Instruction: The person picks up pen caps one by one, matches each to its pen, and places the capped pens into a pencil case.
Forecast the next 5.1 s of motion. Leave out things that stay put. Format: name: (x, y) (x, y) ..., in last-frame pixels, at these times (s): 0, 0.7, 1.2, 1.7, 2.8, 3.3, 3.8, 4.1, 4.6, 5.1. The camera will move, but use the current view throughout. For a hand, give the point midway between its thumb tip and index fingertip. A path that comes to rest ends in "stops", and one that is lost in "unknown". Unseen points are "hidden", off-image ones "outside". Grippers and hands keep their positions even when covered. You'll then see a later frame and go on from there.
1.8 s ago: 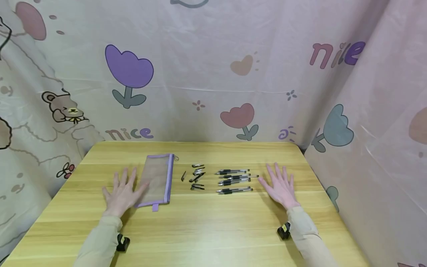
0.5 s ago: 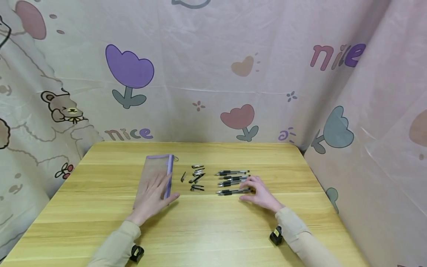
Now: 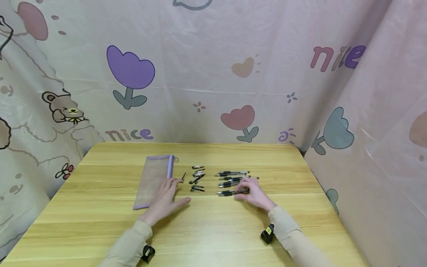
clear pen cap with black clip: (197, 190) (197, 190) (197, 190) (198, 190) (197, 191) (194, 194) (192, 192) (191, 192) (199, 194) (208, 197)
left hand: (181, 192) (186, 194) (190, 194) (191, 194) (190, 196) (188, 197) (184, 193) (183, 192) (193, 194) (201, 197)

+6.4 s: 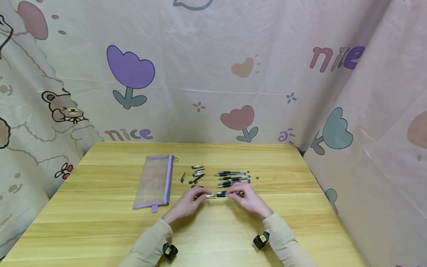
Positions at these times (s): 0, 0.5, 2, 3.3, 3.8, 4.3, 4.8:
black gel pen: (228, 195) (226, 197) (223, 201) (219, 203) stops
clear pen cap with black clip: (210, 197) (208, 198) (206, 202) (201, 204) stops
left hand: (204, 197) (202, 200) (202, 206) (196, 206) (196, 206) (197, 205) (194, 202)
right hand: (223, 198) (225, 199) (222, 204) (229, 207) (229, 207) (229, 206) (234, 195)

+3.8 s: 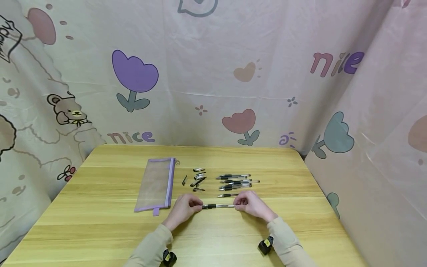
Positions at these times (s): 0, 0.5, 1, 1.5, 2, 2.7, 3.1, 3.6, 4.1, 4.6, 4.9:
left hand: (198, 209) (198, 208) (196, 204) (195, 204) (194, 206) (193, 206) (193, 206) (192, 203) (191, 195) stops
right hand: (231, 210) (230, 209) (235, 198) stops

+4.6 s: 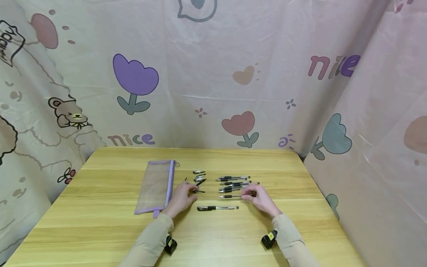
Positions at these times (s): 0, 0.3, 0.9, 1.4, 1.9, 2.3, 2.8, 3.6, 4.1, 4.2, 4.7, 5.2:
black gel pen: (236, 197) (236, 196) (236, 197) (236, 197) (236, 196) (235, 194) (235, 192) (230, 193) (229, 194) (229, 194) (226, 195) (225, 196)
clear pen cap with black clip: (199, 191) (199, 192) (198, 192) (197, 194) (196, 193) (194, 191) (197, 192) (207, 196) stops
left hand: (193, 196) (193, 196) (194, 196) (192, 196) (189, 195) (186, 195) (191, 195) (200, 198) stops
right hand: (237, 199) (237, 199) (236, 199) (236, 200) (236, 199) (236, 198) (235, 196) (230, 196) (229, 197) (229, 197) stops

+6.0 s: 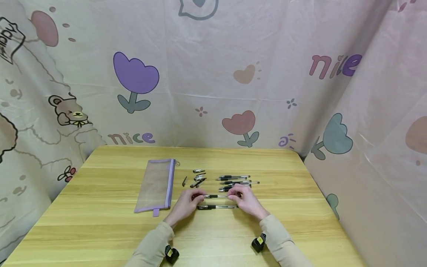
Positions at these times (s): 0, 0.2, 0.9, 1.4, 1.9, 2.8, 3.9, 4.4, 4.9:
left hand: (201, 199) (201, 198) (197, 196) (197, 200) (197, 203) (197, 204) (192, 196) stops
right hand: (223, 199) (223, 199) (225, 197) (229, 200) (230, 204) (230, 205) (237, 188) stops

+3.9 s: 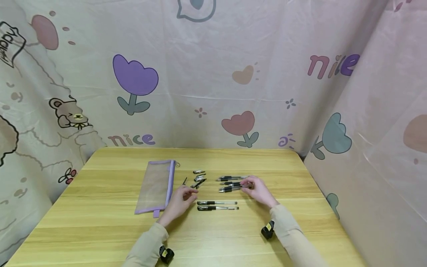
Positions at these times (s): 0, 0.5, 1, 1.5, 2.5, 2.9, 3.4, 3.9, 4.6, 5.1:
left hand: (192, 197) (192, 195) (191, 195) (191, 195) (190, 194) (191, 193) (191, 192) (194, 190) stops

